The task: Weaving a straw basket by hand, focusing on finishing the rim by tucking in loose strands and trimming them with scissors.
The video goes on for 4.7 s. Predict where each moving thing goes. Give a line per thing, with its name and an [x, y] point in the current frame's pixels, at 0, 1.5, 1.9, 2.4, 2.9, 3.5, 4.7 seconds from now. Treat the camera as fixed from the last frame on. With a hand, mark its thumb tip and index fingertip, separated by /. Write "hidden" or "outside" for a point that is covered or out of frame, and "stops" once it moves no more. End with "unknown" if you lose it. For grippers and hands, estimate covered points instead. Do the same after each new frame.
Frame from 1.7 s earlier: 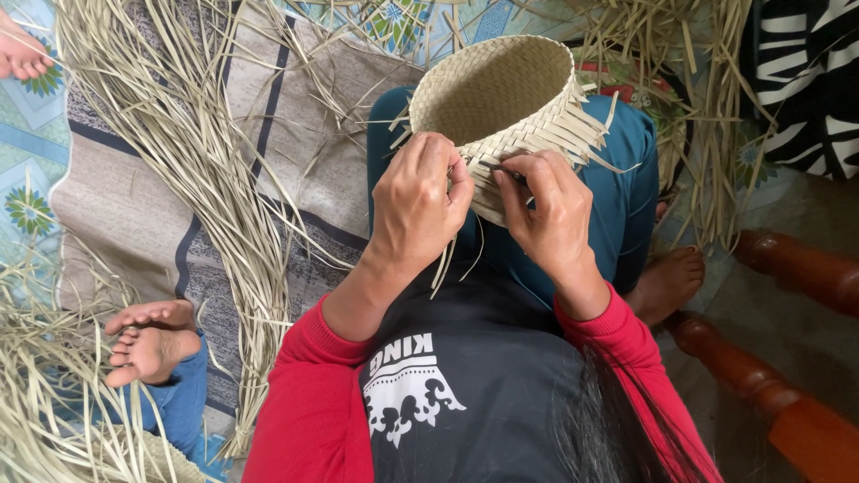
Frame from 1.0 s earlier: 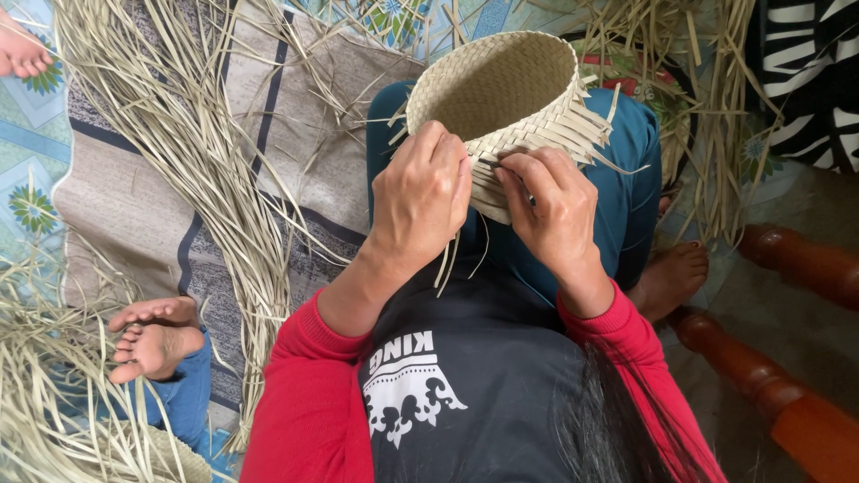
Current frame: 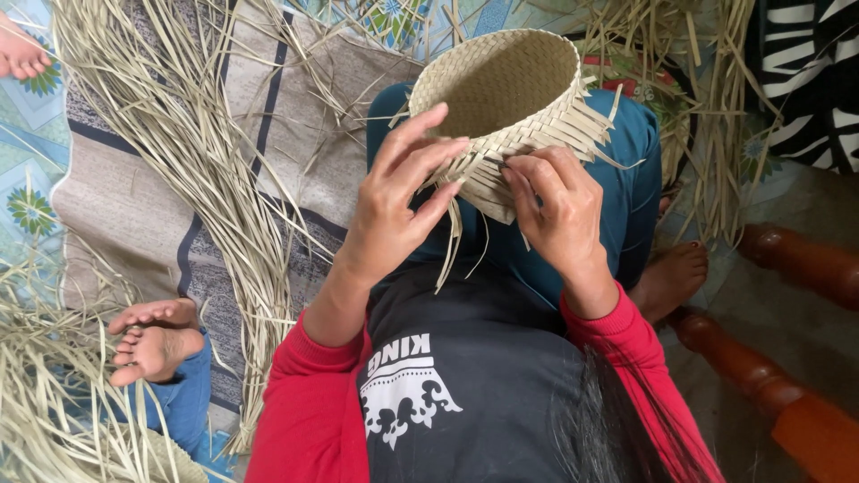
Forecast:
small metal tool with black handle: [515, 166] [516, 172] [520, 173] [521, 176] [521, 177] [525, 179] [538, 185]
left hand: [457, 178]/[469, 140] [473, 164]/[468, 174] [481, 166]/[484, 174] [480, 175]/[480, 179] [477, 173]/[481, 175] [480, 169]/[487, 172] [478, 184]/[468, 181]
right hand: [506, 162]/[507, 160] [514, 170]/[514, 115] [516, 172]/[518, 120] [515, 174]/[517, 124] [514, 176]/[517, 126] [517, 177]/[520, 124] [523, 185]/[517, 143]

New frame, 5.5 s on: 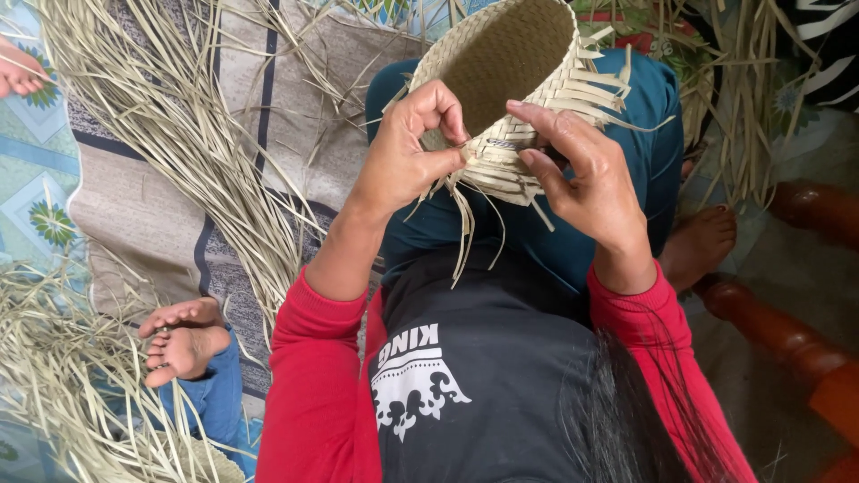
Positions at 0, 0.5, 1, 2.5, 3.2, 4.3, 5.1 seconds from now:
woven straw basket: [507, 94] [525, 71] [520, 78] [565, 104] [544, 103] [553, 90] [556, 85]
small metal tool with black handle: [537, 149] [567, 135] [568, 188] [553, 246] [576, 169] [564, 154] [572, 150]
left hand: [463, 157]/[454, 135] [465, 138]/[470, 107] [539, 168]/[517, 139] [527, 223]/[510, 182] [498, 189]/[512, 156] [482, 153]/[486, 139] [507, 152]/[510, 121]
right hand: [526, 159]/[512, 105] [540, 138]/[565, 100] [518, 201]/[550, 170] [555, 213]/[550, 214] [549, 175]/[560, 157] [540, 153]/[545, 145] [551, 152]/[555, 137]

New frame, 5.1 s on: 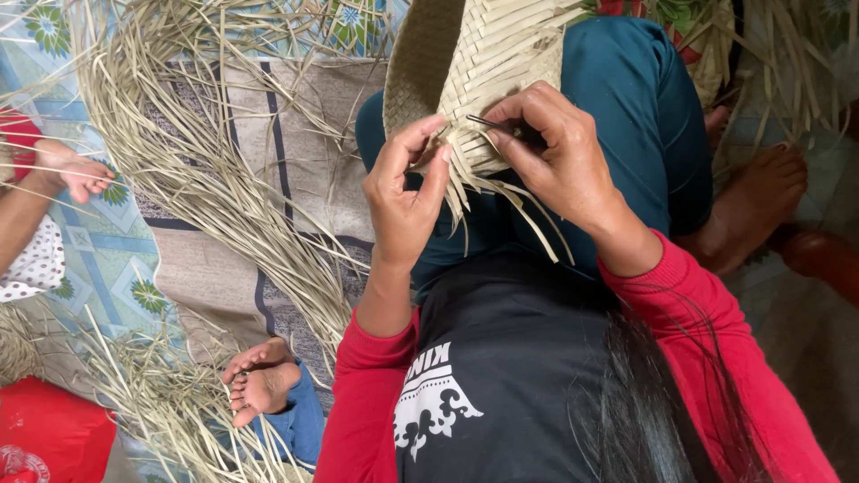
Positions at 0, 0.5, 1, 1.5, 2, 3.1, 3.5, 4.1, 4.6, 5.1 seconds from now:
woven straw basket: [472, 74] [477, 74] [475, 79] [477, 80] [478, 81] [479, 103] [456, 110] stops
left hand: [449, 152]/[438, 123] [445, 144]/[445, 131] [463, 164]/[462, 151] [479, 165]/[465, 160] [492, 164]/[463, 140] [436, 169]/[437, 148] [440, 161]/[425, 142] [439, 157]/[426, 152] [438, 166]/[431, 147] [437, 161]/[423, 155]
right hand: [494, 138]/[490, 123] [493, 131]/[491, 122] [485, 144]/[493, 136] [493, 146]/[495, 134] [497, 149]/[509, 128] [505, 158]/[508, 143] [485, 156]/[494, 153] [484, 157]/[493, 154] [492, 157]/[494, 153] [497, 148]/[500, 148]

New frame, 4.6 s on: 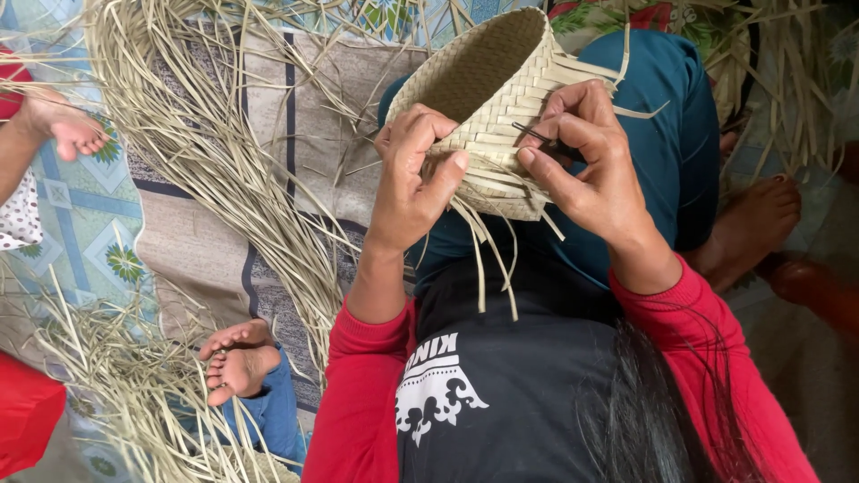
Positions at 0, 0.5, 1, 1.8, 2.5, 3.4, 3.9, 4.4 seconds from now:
woven straw basket: [491, 110] [489, 111] [481, 112] [485, 114] [465, 100] [477, 111] [433, 108] [411, 91]
small metal tool with black handle: [553, 144] [551, 140] [545, 140] [549, 148] [764, 158] [612, 139] [512, 170] [438, 193]
left hand: [467, 161]/[462, 141] [466, 156]/[452, 148] [454, 157]/[443, 157] [453, 138]/[444, 140] [478, 158]/[476, 150] [488, 151]/[475, 110] [438, 131]/[458, 116] [428, 129]/[442, 121]
right hand: [521, 158]/[524, 153] [527, 149]/[530, 149] [520, 147]/[529, 142] [523, 146]/[523, 145] [684, 152]/[708, 131] [511, 154]/[567, 108] [456, 174]/[455, 158] [439, 171]/[427, 167]

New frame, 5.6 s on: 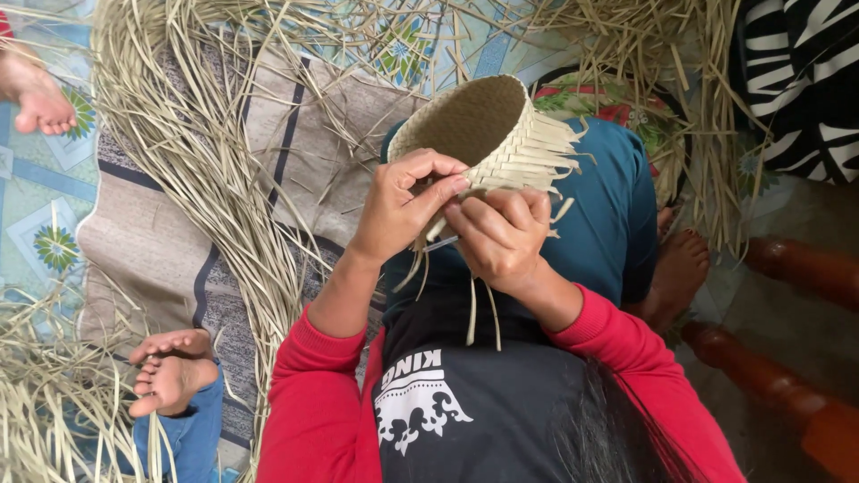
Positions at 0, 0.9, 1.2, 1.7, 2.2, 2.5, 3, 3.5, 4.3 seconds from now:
woven straw basket: [476, 145] [459, 153] [455, 156] [463, 176] [455, 171] [449, 171] [442, 170] [445, 172] [451, 167]
small metal tool with black handle: [450, 240] [523, 202] [507, 210] hidden hidden hidden hidden [489, 216] [476, 202]
left hand: [465, 180]/[468, 178] [454, 171]/[461, 156] [450, 187]/[458, 163] [446, 189]/[455, 141] [462, 214]/[468, 209] [449, 201]/[447, 195] [459, 199]/[459, 200] [429, 193]/[424, 205] [425, 189]/[420, 203]
right hand: [455, 210]/[442, 210] [499, 191]/[467, 179] [489, 198]/[455, 189] [497, 191]/[462, 177] [493, 192]/[461, 180] [473, 196]/[455, 172] [469, 195]/[459, 189] stops

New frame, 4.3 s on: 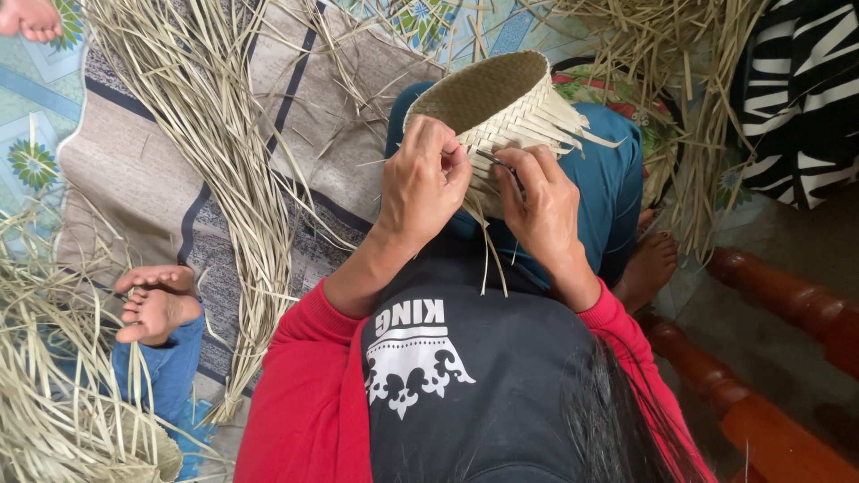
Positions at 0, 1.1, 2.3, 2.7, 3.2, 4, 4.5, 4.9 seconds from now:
woven straw basket: [489, 126] [508, 146] [530, 106] [529, 107] [536, 108] [557, 129] [534, 127] [524, 132]
small metal tool with black handle: [507, 166] [544, 196] [561, 207] [541, 230] [566, 212] [605, 189] [568, 189] [590, 182]
left hand: [456, 146]/[450, 159] [481, 168]/[471, 169] [545, 182]/[536, 186] [536, 179]/[526, 185] [553, 190]/[544, 193] [540, 168]/[532, 176] [541, 178]/[541, 184] [526, 181]/[527, 181]
right hand: [501, 162]/[496, 154] [521, 182]/[517, 167] [560, 173]/[560, 173] [550, 179]/[557, 174] [563, 182]/[563, 185] [581, 171]/[580, 171] [539, 185]/[550, 185] [559, 175]/[570, 184]

